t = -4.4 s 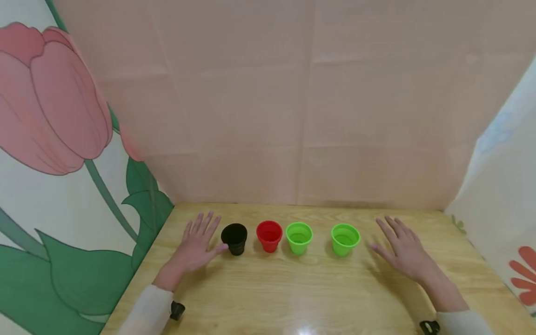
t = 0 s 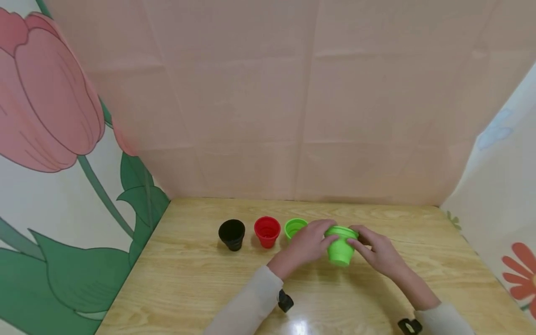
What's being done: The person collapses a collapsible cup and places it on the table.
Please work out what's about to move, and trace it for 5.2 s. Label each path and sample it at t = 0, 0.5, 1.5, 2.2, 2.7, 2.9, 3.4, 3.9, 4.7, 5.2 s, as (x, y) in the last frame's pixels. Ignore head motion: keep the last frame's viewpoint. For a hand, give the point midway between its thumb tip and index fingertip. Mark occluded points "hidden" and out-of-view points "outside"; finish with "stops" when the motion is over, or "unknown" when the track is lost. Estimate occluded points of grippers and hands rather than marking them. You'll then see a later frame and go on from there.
green collapsible cup: (341, 246) (327, 259) (307, 265) (302, 264) (301, 262) (298, 262) (296, 262) (298, 261) (301, 261) (305, 278)
left hand: (349, 231) (334, 244) (312, 255) (304, 254) (304, 253) (302, 251) (298, 251) (300, 258) (303, 257) (305, 260)
right hand: (358, 239) (344, 250) (323, 257) (317, 253) (318, 250) (316, 252) (314, 259) (315, 257) (319, 256) (317, 262)

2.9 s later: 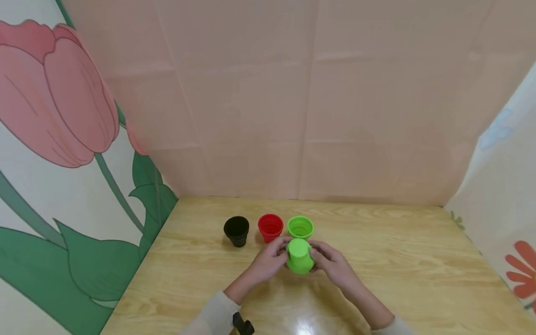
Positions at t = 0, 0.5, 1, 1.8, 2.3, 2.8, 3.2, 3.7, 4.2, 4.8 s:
green collapsible cup: (299, 256) (298, 256) (299, 256) (302, 256) (305, 271) (297, 252) (301, 258) (304, 277) stops
left hand: (303, 247) (299, 246) (302, 253) (304, 252) (306, 255) (296, 243) (298, 253) (307, 264) (310, 264) (310, 268)
right hand: (318, 248) (315, 254) (316, 252) (320, 252) (318, 257) (323, 252) (320, 255) (317, 260) stops

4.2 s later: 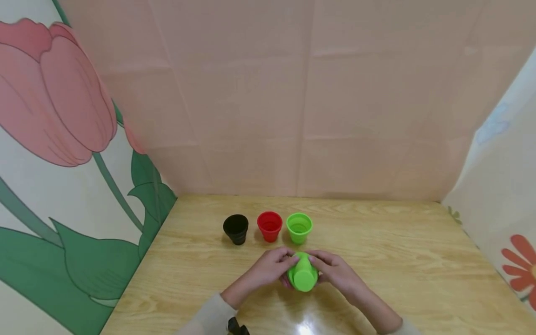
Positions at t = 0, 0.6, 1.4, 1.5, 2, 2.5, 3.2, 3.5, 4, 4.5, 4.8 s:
green collapsible cup: (303, 273) (303, 274) (301, 270) (301, 270) (300, 267) (300, 270) (302, 271) (304, 269) (302, 266) (302, 261) (303, 261)

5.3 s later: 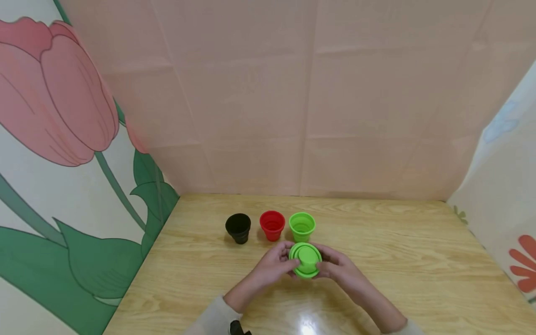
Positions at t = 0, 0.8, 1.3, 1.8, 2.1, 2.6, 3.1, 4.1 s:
green collapsible cup: (306, 260) (307, 259) (308, 254) (307, 255) (311, 270) (309, 272) (302, 262) (306, 274)

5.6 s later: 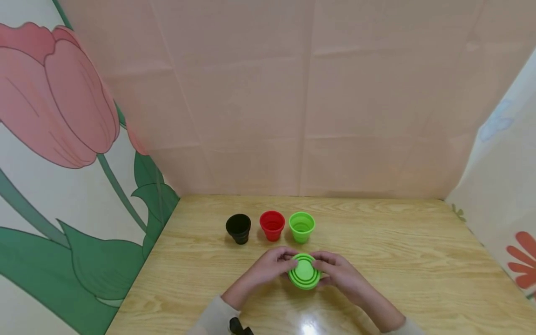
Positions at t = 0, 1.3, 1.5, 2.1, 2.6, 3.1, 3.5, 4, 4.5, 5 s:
green collapsible cup: (304, 271) (303, 261) (304, 258) (308, 261) (310, 264) (312, 264) (311, 264) (312, 264) (316, 263) (322, 262)
left hand: (309, 258) (309, 260) (310, 259) (312, 267) (314, 273) (315, 279) (310, 259) (309, 258) (314, 258) (321, 258)
right hand: (318, 262) (325, 259) (326, 258) (326, 256) (326, 257) (327, 259) (328, 257) (328, 257) (332, 257) (340, 256)

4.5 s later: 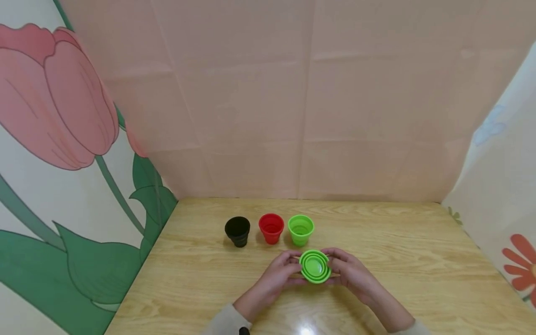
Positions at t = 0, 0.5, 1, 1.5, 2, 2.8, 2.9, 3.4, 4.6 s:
green collapsible cup: (315, 266) (321, 265) (331, 263) (339, 256) (343, 252) (342, 243) stops
left hand: (313, 261) (320, 261) (330, 259) (339, 253) (345, 247) (343, 241) stops
right hand: (332, 260) (339, 259) (348, 257) (356, 250) (361, 247) (361, 238) (361, 237) (359, 233) (364, 229)

